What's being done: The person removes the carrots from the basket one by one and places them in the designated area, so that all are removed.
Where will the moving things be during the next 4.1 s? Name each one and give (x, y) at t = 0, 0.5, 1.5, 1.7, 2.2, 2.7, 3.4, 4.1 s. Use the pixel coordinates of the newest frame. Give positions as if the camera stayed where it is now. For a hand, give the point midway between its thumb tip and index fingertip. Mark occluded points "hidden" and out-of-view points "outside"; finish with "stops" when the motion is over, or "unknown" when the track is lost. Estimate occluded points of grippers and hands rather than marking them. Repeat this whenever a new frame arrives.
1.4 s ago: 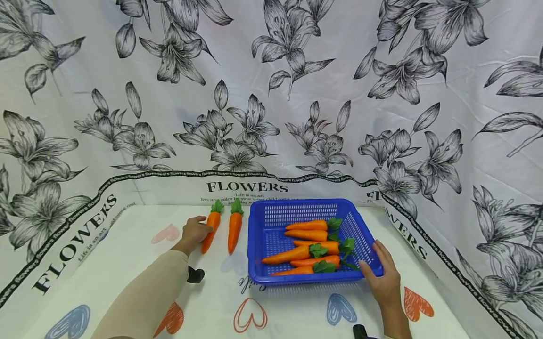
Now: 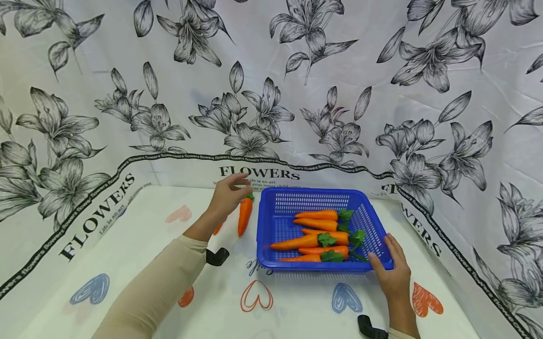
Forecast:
left hand: (244, 181) (264, 178) (306, 200) (310, 204) (311, 216) (312, 231) (313, 239) (309, 244)

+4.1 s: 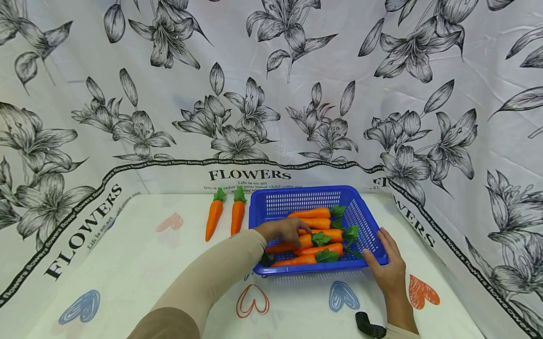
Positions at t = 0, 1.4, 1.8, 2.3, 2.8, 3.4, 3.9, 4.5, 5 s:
orange toy carrot with green leaves: (297, 243) (301, 224) (301, 218) (298, 209) (282, 203) (258, 204) (237, 205) (223, 207) (214, 211)
left hand: (302, 244) (305, 215) (304, 207) (296, 195) (277, 187) (250, 187) (229, 187) (215, 189) (204, 193)

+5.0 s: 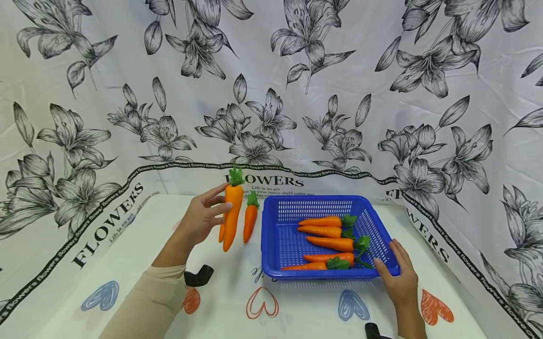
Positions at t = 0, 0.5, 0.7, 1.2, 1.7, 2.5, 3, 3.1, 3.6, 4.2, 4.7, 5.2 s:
orange toy carrot with green leaves: (232, 211) (218, 208) (213, 207) (207, 205) (203, 206) (208, 209) (207, 211) (207, 212) (210, 215) stops
left hand: (223, 193) (209, 191) (203, 190) (197, 191) (193, 195) (201, 201) (200, 206) (200, 206) (202, 211) stops

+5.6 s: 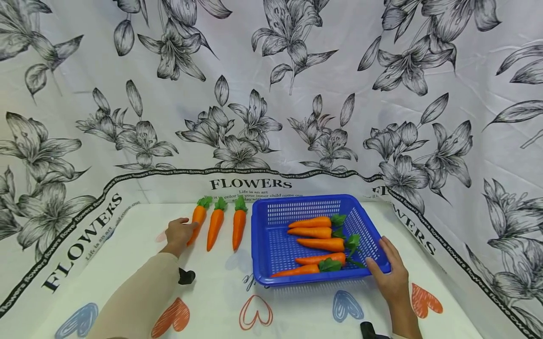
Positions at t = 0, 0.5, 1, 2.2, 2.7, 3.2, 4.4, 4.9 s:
left hand: (185, 223) (182, 213) (188, 200) (220, 192) (256, 199) (287, 200) (318, 229) (316, 244)

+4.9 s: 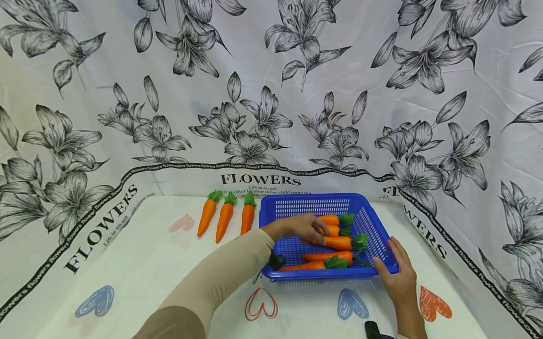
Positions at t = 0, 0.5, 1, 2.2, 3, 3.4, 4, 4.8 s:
orange toy carrot with broad leaves: (312, 266) (312, 266) (312, 267) (315, 266) (317, 253) (316, 241) (307, 224) (271, 206)
left hand: (323, 241) (320, 259) (318, 264) (314, 268) (320, 247) (319, 229) (305, 210) (265, 188)

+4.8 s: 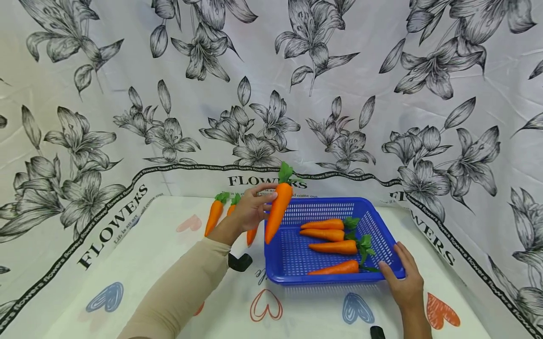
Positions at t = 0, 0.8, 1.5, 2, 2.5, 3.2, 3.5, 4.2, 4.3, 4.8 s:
orange toy carrot with broad leaves: (278, 207) (259, 205) (241, 200) (222, 197) (211, 197) (200, 202) (196, 207) (196, 212) stops
left hand: (272, 190) (251, 189) (231, 191) (212, 188) (201, 188) (190, 196) (187, 202) (188, 210) (187, 211) (186, 215)

